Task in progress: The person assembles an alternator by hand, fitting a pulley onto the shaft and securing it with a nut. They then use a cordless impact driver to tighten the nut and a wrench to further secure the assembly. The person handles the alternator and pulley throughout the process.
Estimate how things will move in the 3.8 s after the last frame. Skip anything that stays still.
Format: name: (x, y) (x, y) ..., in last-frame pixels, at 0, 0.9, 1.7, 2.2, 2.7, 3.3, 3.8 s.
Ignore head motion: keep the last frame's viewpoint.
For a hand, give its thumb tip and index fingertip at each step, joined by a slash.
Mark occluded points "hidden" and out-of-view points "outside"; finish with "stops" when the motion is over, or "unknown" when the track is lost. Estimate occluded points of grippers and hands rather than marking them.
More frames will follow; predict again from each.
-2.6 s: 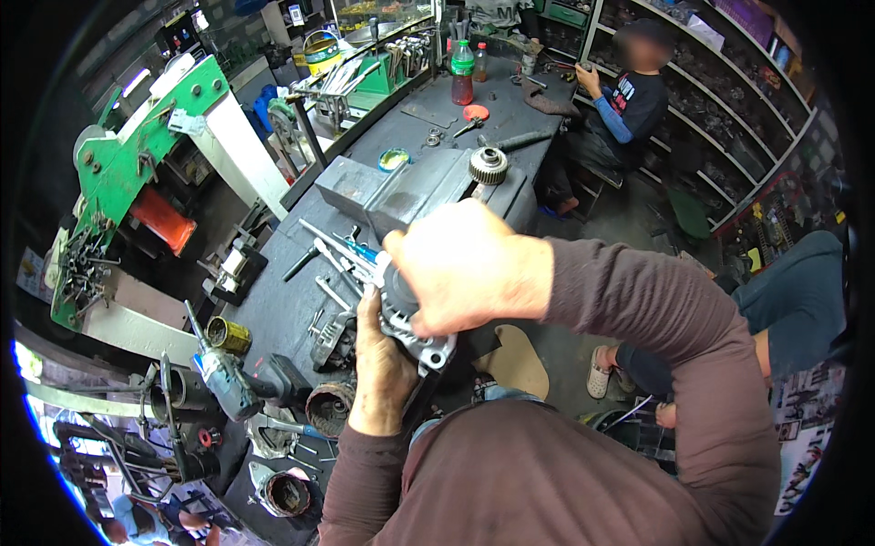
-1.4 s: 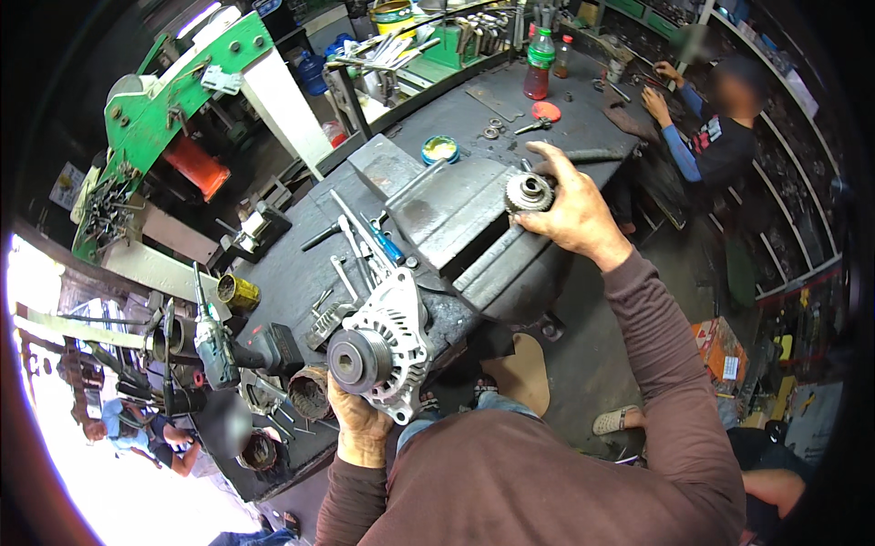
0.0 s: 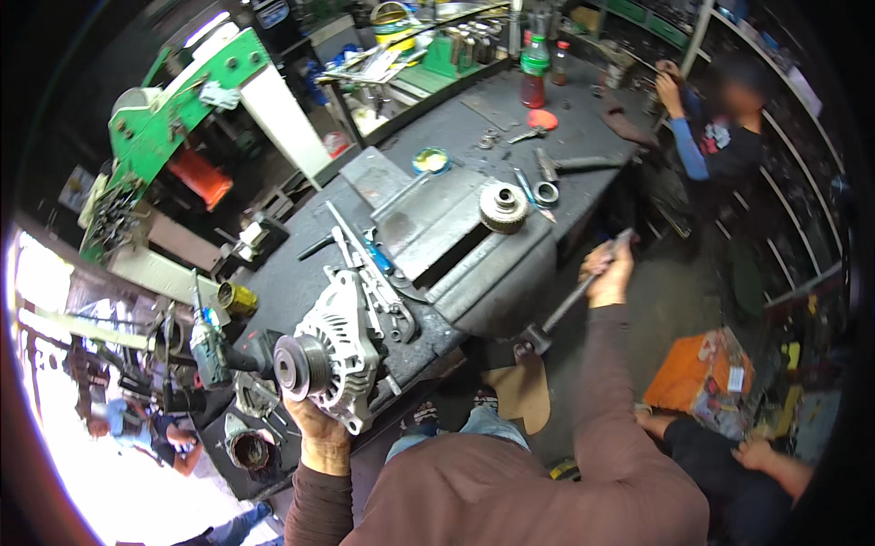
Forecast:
silver alternator with pulley: (332, 355) (357, 302) (362, 287) (366, 285) (367, 288) (366, 290) (367, 322)
steel bench vise handle: (577, 293) (598, 301) (531, 349) (513, 361) (598, 303) (538, 358) (538, 358)
left hand: (289, 360)/(310, 330) (306, 302)/(357, 276) (312, 285)/(365, 259) (317, 290)/(377, 267) (318, 296)/(366, 265) (316, 300)/(360, 265) (314, 338)/(357, 304)
right hand: (627, 234)/(610, 247) (603, 309)/(586, 250) (524, 365)/(514, 352) (505, 391)/(488, 368) (615, 284)/(607, 243) (614, 274)/(608, 252) (502, 224)/(501, 162)

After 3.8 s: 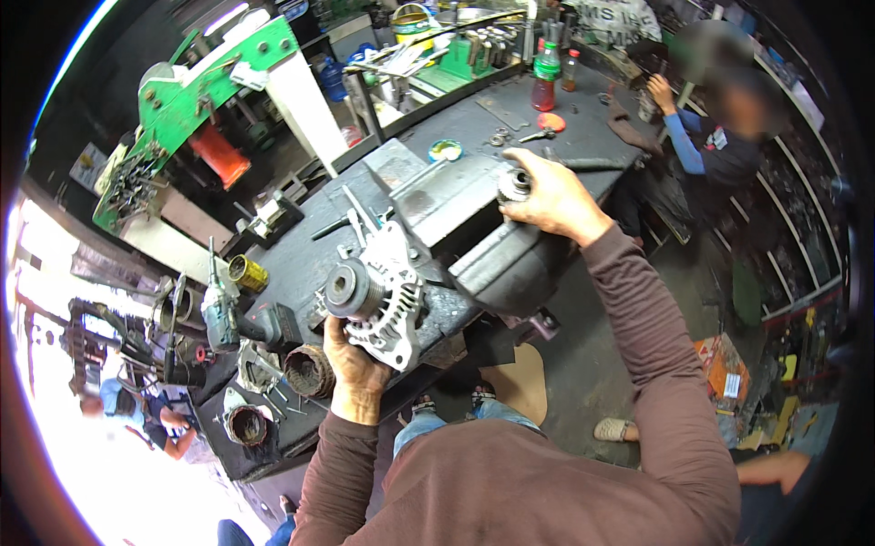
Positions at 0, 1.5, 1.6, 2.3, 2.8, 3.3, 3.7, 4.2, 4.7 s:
silver alternator with pulley: (376, 296) (373, 258) (374, 257) (389, 254) (390, 264) (389, 262) (386, 264) (398, 258) (403, 255)
small grooved metal pulley: (515, 186) (402, 169) stops
steel bench vise handle: (541, 324) (528, 337) (526, 336) (533, 335) (580, 287) (599, 263) (598, 265) (464, 396) (542, 337)
left hand: (325, 307)/(366, 279) (327, 260)/(370, 235) (330, 257)/(371, 233) (333, 252)/(374, 228) (333, 265)/(373, 241) (331, 262)/(370, 239) (333, 263)/(370, 241) (344, 255)/(382, 231) (350, 253)/(389, 231)
right hand: (507, 208)/(508, 153) (540, 342)/(511, 367) (532, 340)/(502, 347) (526, 361)/(521, 347) (584, 298)/(568, 281) (600, 311)/(582, 273) (585, 315)/(569, 278) (517, 404)/(496, 363) (539, 352)/(537, 328)

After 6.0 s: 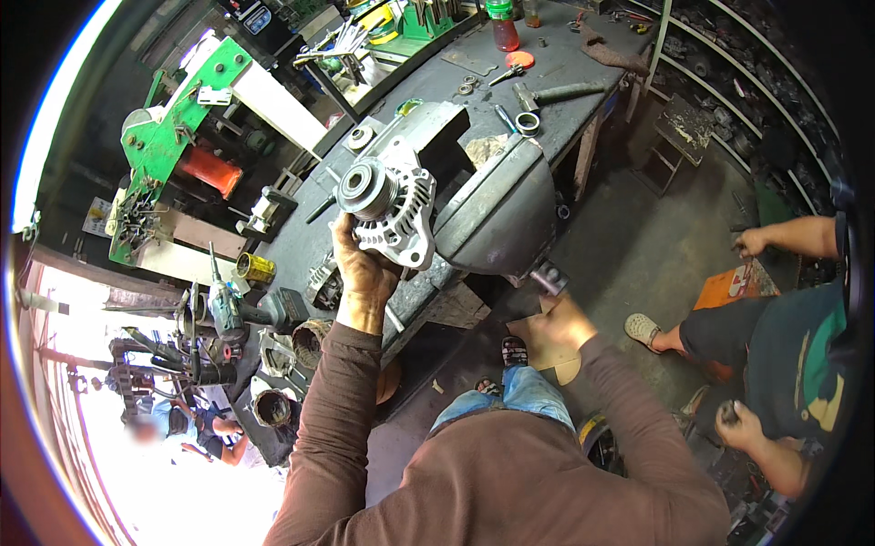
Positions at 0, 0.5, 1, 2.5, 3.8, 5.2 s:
silver alternator with pulley: (390, 206) (404, 194) (400, 202) (430, 189) (398, 209) (419, 187)
steel bench vise handle: (544, 289) (574, 255) (598, 196) (539, 318) hidden hidden
left hand: (338, 210)/(373, 187) (349, 201)/(379, 179) (351, 208)/(379, 186) (404, 188)/(408, 164) (316, 235)/(361, 208) (371, 386)/(369, 361)
right hand: (537, 317)/(533, 296) (579, 250)/(582, 225) (591, 242)/(580, 176) (581, 313)/(554, 314) (570, 262)/(578, 261) (410, 302)/(416, 284)

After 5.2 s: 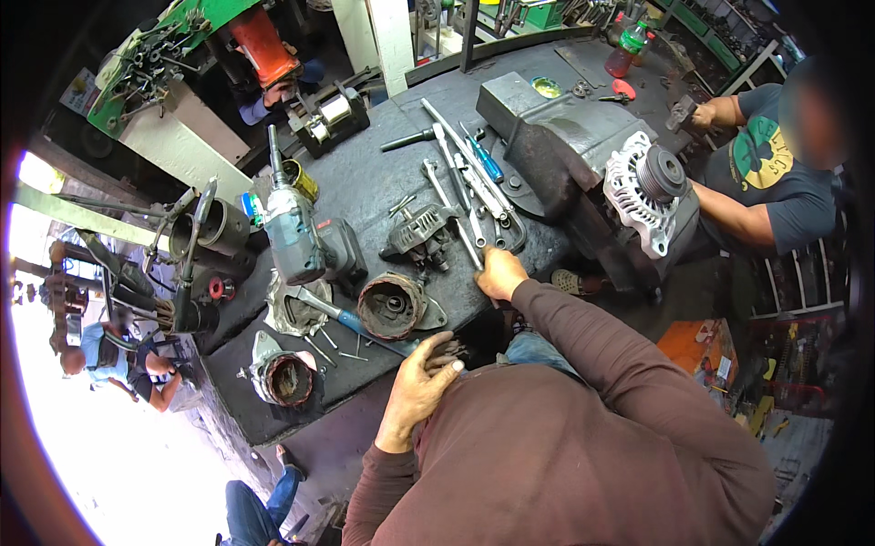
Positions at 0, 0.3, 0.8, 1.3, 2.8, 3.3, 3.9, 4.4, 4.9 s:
long L-shaped steel wrench: (462, 153) (462, 153) (470, 129) (591, 93) (736, 226) (579, 301) (644, 166) (662, 105) (734, 202)
left hand: (461, 365)/(449, 335) (462, 362)/(452, 329) (467, 277)/(464, 255) (539, 267)/(535, 251) (667, 156)/(672, 139) (658, 140)/(656, 126) (642, 173)/(629, 151) (644, 172)/(646, 162) (647, 148)/(642, 142)
right hand: (480, 275)/(486, 257) (492, 235)/(510, 218) (512, 200)/(513, 187) (713, 249)/(756, 215) (765, 310)/(770, 298) (478, 502)/(444, 500) (300, 81)/(267, 75) (687, 56)/(683, 68) (779, 277)/(786, 266)

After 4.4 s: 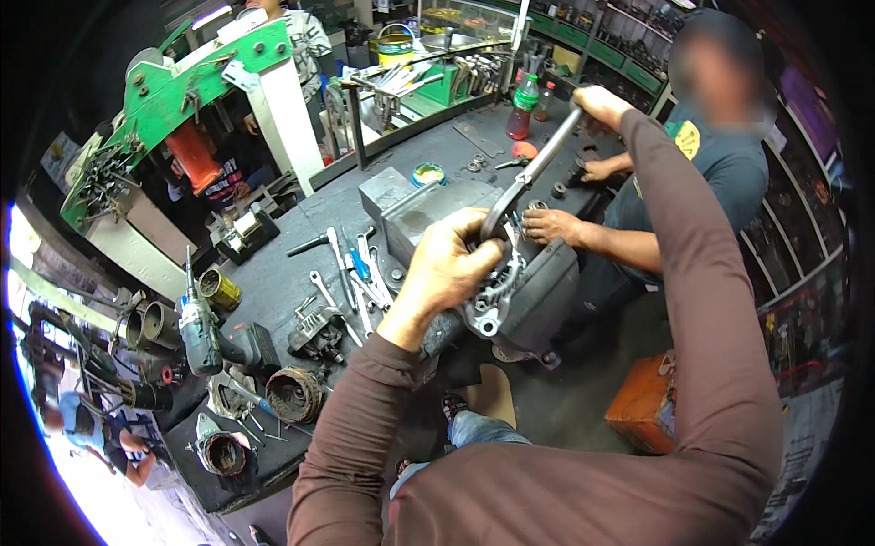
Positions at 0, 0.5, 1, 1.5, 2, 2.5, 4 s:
long L-shaped steel wrench: (539, 161) (622, 240) (453, 417) (543, 295) (594, 204) (428, 410) (606, 204)
left hand: (496, 244)/(502, 232) (502, 217)/(503, 211) (497, 214)/(491, 197) (538, 268)/(517, 229) (497, 249)/(497, 222) (501, 224)/(505, 206) (500, 204)/(502, 195)
right hand: (574, 97)/(574, 111) (713, 301)/(721, 286) outside (290, 136)/(276, 120) (683, 228)/(681, 218) outside/(361, 516) (733, 209)/(717, 197)

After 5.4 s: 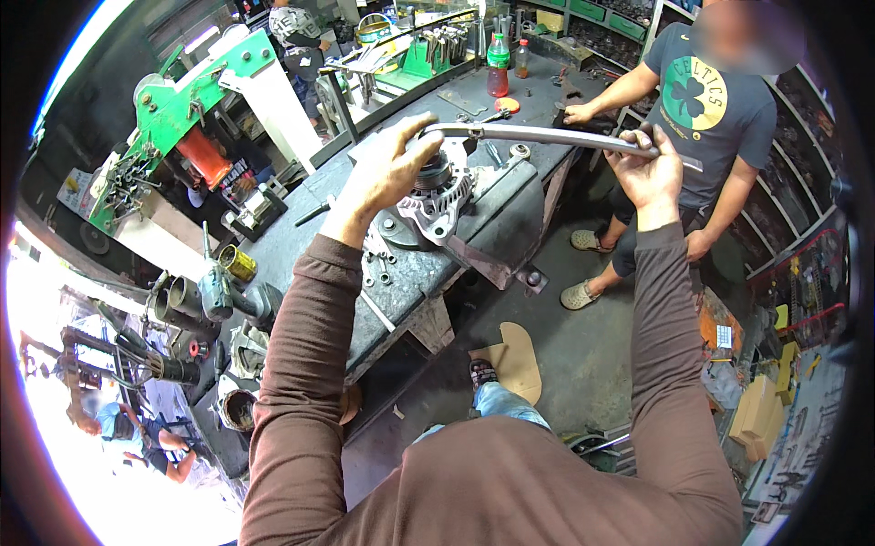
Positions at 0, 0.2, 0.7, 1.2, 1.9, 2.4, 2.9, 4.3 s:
long L-shaped steel wrench: (567, 138) (573, 150) (571, 144) (572, 174) (572, 173) (567, 194) (574, 200) (500, 115)
left hand: (429, 129)/(427, 116) (447, 115)/(439, 137) (450, 117)/(452, 111) (439, 124)/(436, 110) (434, 121)/(433, 116) (436, 120)/(435, 116) (455, 123)/(455, 120) (384, 160)/(369, 143)
right hand: (656, 126)/(649, 131) (664, 165)/(639, 164) (649, 183)/(672, 185) (667, 246)/(679, 243) (664, 243)/(672, 237) (655, 284)/(664, 280) (653, 294)/(668, 292) (586, 107)/(598, 102)

